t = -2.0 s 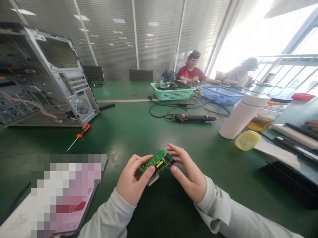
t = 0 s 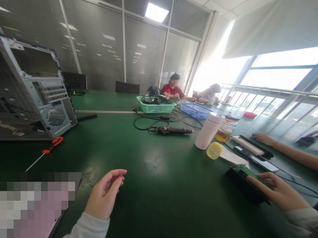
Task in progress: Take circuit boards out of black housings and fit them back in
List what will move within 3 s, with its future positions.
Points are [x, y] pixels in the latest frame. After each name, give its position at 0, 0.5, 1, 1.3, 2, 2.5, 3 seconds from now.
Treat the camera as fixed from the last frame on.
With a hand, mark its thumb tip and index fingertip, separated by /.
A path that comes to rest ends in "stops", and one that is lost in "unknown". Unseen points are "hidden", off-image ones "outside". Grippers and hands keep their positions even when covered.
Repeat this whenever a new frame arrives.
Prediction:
green circuit board with display: [247, 175] [251, 179] [219, 178] [199, 178] [141, 176] hidden hidden
black housing with cutouts: [246, 186] [250, 184] [226, 188] [151, 202] [142, 179] [143, 183] [142, 187]
left hand: [123, 176]/[126, 174] [124, 177]/[127, 175] [124, 177]/[126, 176] [116, 168]/[123, 172] [132, 184]/[128, 166] [132, 177]/[134, 174] [130, 176]/[131, 181]
right hand: [248, 177]/[254, 179] [254, 179]/[257, 183] [229, 186]/[228, 187] [153, 195]/[154, 191] [147, 187]/[149, 169] [147, 172]/[149, 171] [147, 174]/[149, 175]

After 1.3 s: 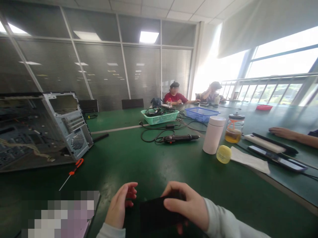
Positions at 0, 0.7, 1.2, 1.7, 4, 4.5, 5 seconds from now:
green circuit board with display: [208, 185] [151, 188] hidden hidden hidden [135, 185] [140, 186]
black housing with cutouts: [161, 212] [154, 190] [156, 193] [157, 197] [178, 185] [215, 175] [268, 187]
left hand: [129, 182]/[136, 186] [144, 196]/[139, 180] [143, 189]/[145, 187] [141, 189]/[144, 193] unknown
right hand: [162, 204]/[164, 201] [158, 199]/[158, 180] [156, 183]/[159, 183] [157, 185]/[159, 187] [178, 180]/[171, 201] [218, 183]/[224, 174] [257, 191]/[262, 169]

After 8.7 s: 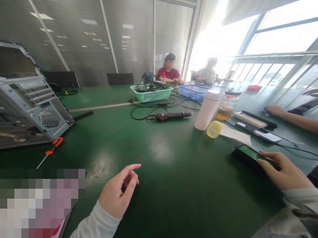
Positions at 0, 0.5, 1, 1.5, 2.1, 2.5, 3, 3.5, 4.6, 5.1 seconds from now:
green circuit board with display: [253, 155] [251, 154] [154, 170] [139, 168] [142, 178] [144, 171] [146, 162] [144, 166] [137, 178] [115, 161]
black housing with cutouts: [253, 160] [248, 160] [155, 173] [139, 170] [145, 177] [144, 165] [147, 163] [147, 172] [148, 178] [151, 171]
left hand: [135, 176]/[141, 168] [136, 177]/[142, 169] [131, 172]/[135, 160] [137, 176]/[132, 159] [125, 168]/[132, 171] [126, 164]/[131, 161] [136, 171]/[133, 165] [134, 168]/[133, 166] [139, 181]/[140, 182] [115, 162]/[131, 164]
right hand: [256, 158]/[259, 155] [249, 161]/[256, 157] [160, 181]/[159, 164] [149, 174]/[146, 160] [150, 161]/[153, 181] [150, 154]/[152, 160] [149, 170]/[151, 153] [146, 169]/[150, 159] [143, 179]/[147, 168] [149, 160]/[152, 159]

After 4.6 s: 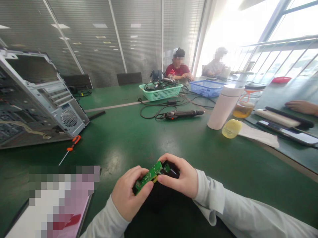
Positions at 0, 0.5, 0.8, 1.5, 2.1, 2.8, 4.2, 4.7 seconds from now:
green circuit board with display: [149, 177] [127, 160] [131, 161] [130, 160] [132, 159] [128, 155] [157, 178] [205, 170]
black housing with cutouts: [161, 180] [163, 172] [165, 150] [165, 155] [272, 161] [276, 168] stops
left hand: [150, 180]/[151, 181] [127, 160]/[142, 163] [132, 164]/[146, 164] [132, 163]/[143, 164] [133, 161]/[145, 162] [127, 161]/[136, 157] [153, 183]/[152, 164] [144, 171]/[144, 159]
right hand: [155, 179]/[158, 168] [160, 160]/[163, 158] [168, 146]/[166, 149] [163, 158]/[162, 157] [264, 165]/[274, 158] [196, 157]/[193, 139] [159, 185]/[156, 170] unknown

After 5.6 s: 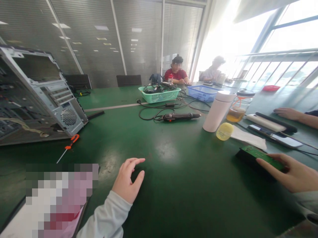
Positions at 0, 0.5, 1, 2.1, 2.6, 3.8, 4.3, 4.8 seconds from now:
green circuit board with display: [262, 158] [262, 159] [182, 157] hidden [152, 174] hidden hidden hidden
black housing with cutouts: [259, 165] [260, 165] [181, 161] [157, 170] [154, 173] [152, 171] stops
left hand: [141, 169]/[145, 161] [141, 170]/[145, 162] [144, 173]/[145, 157] [148, 175]/[143, 171] [135, 164]/[141, 170] [146, 177]/[143, 164] [144, 177]/[141, 163] [147, 179]/[145, 165]
right hand: [254, 160]/[264, 159] [257, 163]/[267, 161] [187, 165]/[186, 152] [159, 156]/[163, 168] [160, 159]/[161, 178] [157, 157]/[162, 164] stops

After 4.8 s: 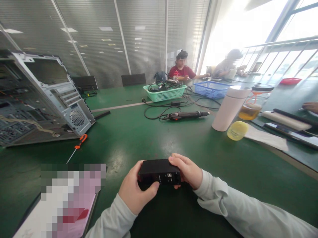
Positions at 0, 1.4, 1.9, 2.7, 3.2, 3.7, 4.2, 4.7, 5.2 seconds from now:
green circuit board with display: hidden [161, 163] [162, 166] [160, 168] [154, 175] [134, 161] stops
black housing with cutouts: [160, 173] [162, 165] [165, 167] [165, 177] [165, 180] [165, 169] [165, 153] [169, 162] [168, 156]
left hand: [153, 181]/[151, 166] [150, 172]/[149, 160] [151, 170]/[150, 167] [149, 171]/[151, 160] [152, 173]/[152, 171] [131, 159]/[140, 162] [130, 158]/[140, 161] unknown
right hand: [165, 158]/[171, 164] [163, 173]/[165, 155] [164, 174]/[166, 160] [167, 174]/[165, 163] [165, 178]/[161, 157] [164, 170]/[167, 158] [169, 162]/[171, 151] [172, 147]/[169, 164] [173, 151]/[163, 174]

